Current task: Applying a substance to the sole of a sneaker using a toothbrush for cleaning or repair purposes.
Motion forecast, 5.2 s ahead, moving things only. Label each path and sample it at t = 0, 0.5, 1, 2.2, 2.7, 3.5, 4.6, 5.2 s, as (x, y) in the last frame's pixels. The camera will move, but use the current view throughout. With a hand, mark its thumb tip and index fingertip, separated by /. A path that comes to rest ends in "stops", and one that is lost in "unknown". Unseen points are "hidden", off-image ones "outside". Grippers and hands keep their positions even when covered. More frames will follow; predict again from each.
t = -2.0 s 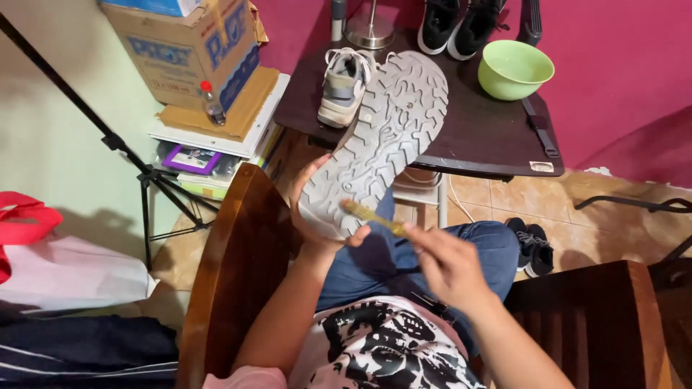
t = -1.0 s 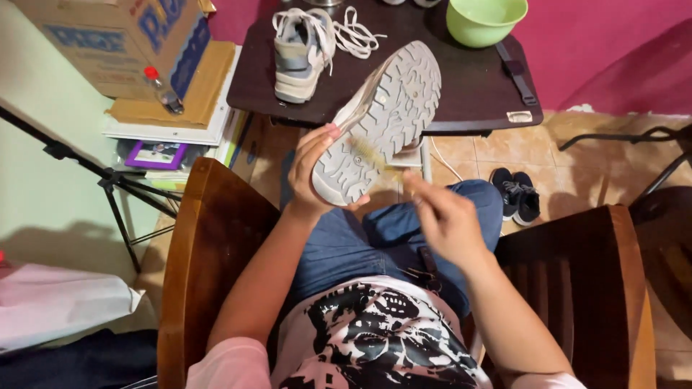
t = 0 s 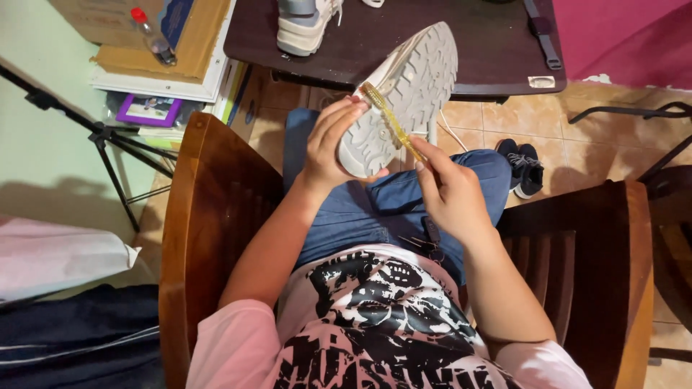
white and grey sneaker: (400, 99) (382, 88) (398, 84) (399, 85) (403, 129) (393, 149) (356, 157) (343, 139)
yellow toothbrush: (395, 124) (389, 148) (385, 155) (388, 164) (534, 98) (497, 183) (412, 105) (403, 87)
left hand: (393, 173)/(360, 110) (386, 156)/(343, 99) (383, 186)/(339, 119) (394, 166)/(346, 98) (394, 187)/(374, 100) (356, 139)/(377, 119) (332, 165)/(336, 119) (318, 145)/(309, 111)
right hand: (421, 169)/(411, 143) (421, 188)/(408, 164) (417, 191)/(406, 169) (427, 199)/(412, 178) (515, 134)/(500, 143) (460, 189)/(443, 179) (434, 145)/(429, 124) (432, 122)/(418, 102)

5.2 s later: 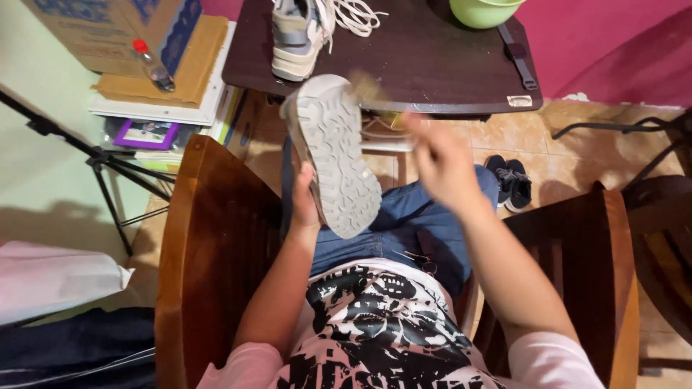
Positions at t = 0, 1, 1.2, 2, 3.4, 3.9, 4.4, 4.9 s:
white and grey sneaker: (334, 155) (354, 141) (358, 136) (361, 126) (352, 145) (368, 173) (361, 169) (358, 172)
yellow toothbrush: (387, 105) outside outside (512, 6) (447, 23) (432, 138) (413, 137) (369, 166)
left hand: (310, 161)/(301, 129) (329, 135)/(331, 120) (332, 132)/(337, 116) (336, 121)/(345, 106) (318, 156)/(323, 131) (341, 184)/(328, 134) (338, 177)/(327, 125) (344, 183)/(334, 141)
right hand: (417, 136)/(402, 118) outside outside (523, 20)/(518, 16) (452, 72)/(443, 52) (452, 194)/(455, 159) (434, 198)/(429, 169) (388, 210)/(382, 187)

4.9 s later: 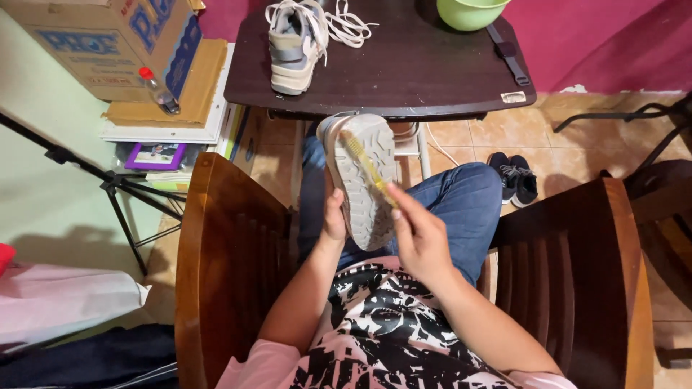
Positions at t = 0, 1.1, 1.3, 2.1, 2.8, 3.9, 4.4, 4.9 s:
white and grey sneaker: (361, 179) (365, 176) (366, 178) (356, 177) (347, 175) (360, 185) (373, 193) (364, 183)
yellow toothbrush: (371, 173) (390, 162) (391, 165) (391, 164) (399, 148) (439, 135) (434, 141) (411, 154)
left hand: (348, 190)/(336, 151) (340, 179)/(331, 148) (344, 180)/(334, 147) (324, 172)/(331, 148) (320, 168)/(337, 145) (328, 183)/(362, 162) (342, 183)/(352, 152) (329, 176)/(336, 148)
right hand: (393, 213)/(385, 191) (418, 207)/(409, 185) (442, 204)/(434, 181) (429, 210)/(418, 188) (427, 191)/(416, 167) (478, 153)/(466, 140) (468, 161)/(456, 146) (453, 181)/(440, 169)

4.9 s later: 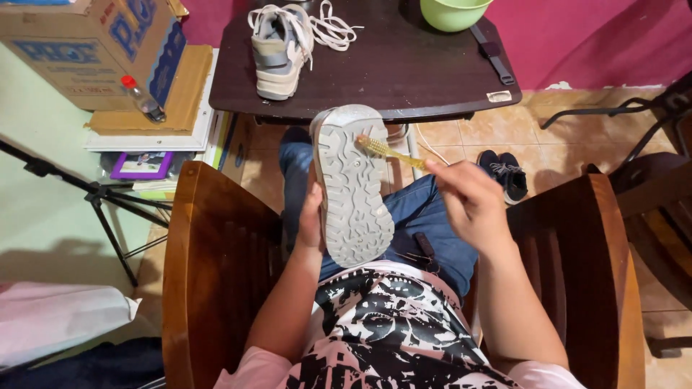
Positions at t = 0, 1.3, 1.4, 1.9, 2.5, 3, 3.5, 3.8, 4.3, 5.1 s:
white and grey sneaker: (353, 186) (348, 178) (345, 178) (348, 179) (365, 187) (361, 186) (369, 192) (374, 195) (366, 188) (378, 198)
yellow toothbrush: (398, 156) (376, 168) (364, 176) (364, 177) (371, 170) (385, 162) (402, 168) (403, 168) (402, 169) (422, 151)
left hand: (317, 180)/(323, 151) (320, 176)/(315, 147) (321, 174)/(317, 143) (325, 173)/(315, 147) (342, 181)/(333, 148) (341, 178)/(330, 144) (344, 184)/(342, 150) (353, 188)/(351, 152) (346, 178)/(342, 146) (368, 190)/(360, 148)
right hand: (441, 181)/(427, 169) (407, 205)/(394, 183) (394, 215)/(380, 193) (402, 218)/(386, 196) (408, 203)/(395, 185) (442, 190)/(421, 178) (455, 193)/(435, 181) (446, 195)/(429, 181) (446, 195)/(430, 181) (452, 185)/(441, 166)

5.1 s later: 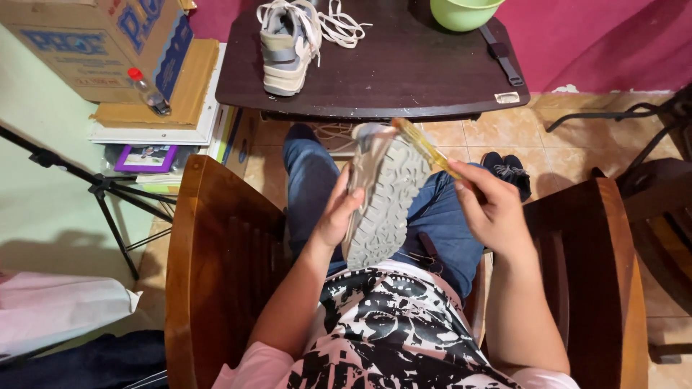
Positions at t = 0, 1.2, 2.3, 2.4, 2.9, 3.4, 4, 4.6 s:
white and grey sneaker: (384, 196) (374, 182) (368, 180) (369, 182) (372, 182) (371, 178) (344, 167) (287, 156)
yellow toothbrush: (429, 150) (401, 154) (407, 152) (406, 154) (421, 147) (427, 139) (371, 176) (354, 213)
left hand: (374, 187)/(367, 146) (360, 182)/(347, 146) (358, 184)/(340, 148) (360, 183)/(341, 146) (362, 184)/(344, 148) (362, 182)/(344, 146) (319, 160)/(305, 137) (251, 160)/(256, 138)
right hand: (459, 185)/(448, 166) (418, 199)/(412, 175) (420, 200)/(416, 176) (421, 197)/(417, 173) (433, 192)/(430, 168) (441, 183)/(437, 156) (401, 207)/(389, 190) (398, 238)/(380, 223)

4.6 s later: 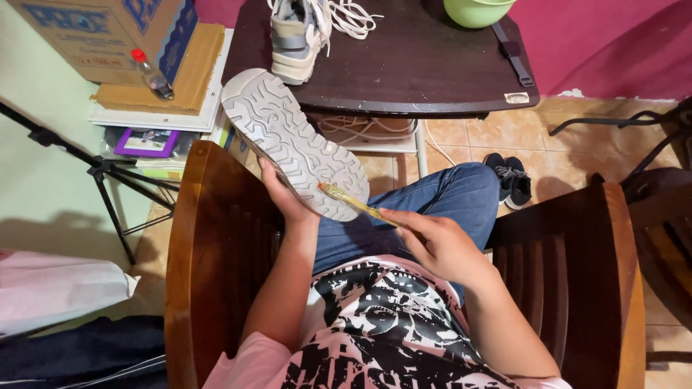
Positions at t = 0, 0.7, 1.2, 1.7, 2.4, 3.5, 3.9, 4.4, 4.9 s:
white and grey sneaker: (294, 146) (278, 150) (291, 151) (311, 154) (284, 152) (289, 153) (291, 153) (316, 155) (359, 165)
yellow toothbrush: (360, 206) (395, 199) (399, 199) (386, 188) (400, 199) (400, 199) (398, 195) (396, 191) (398, 182)
left hand: (258, 148)/(263, 126) (248, 158)/(261, 133) (258, 157)/(272, 132) (275, 155)/(292, 130) (257, 159)/(267, 134) (262, 160)/(266, 138) (263, 162)/(269, 138) (277, 154)/(294, 129) (330, 160)/(322, 136)
right hand: (404, 234)/(386, 218) (439, 223)/(419, 210) (440, 218)/(421, 204) (420, 215)/(403, 199) (443, 226)/(423, 212) (440, 221)/(421, 207) (438, 218)/(419, 204) (433, 215)/(416, 199) (427, 211)/(414, 192)

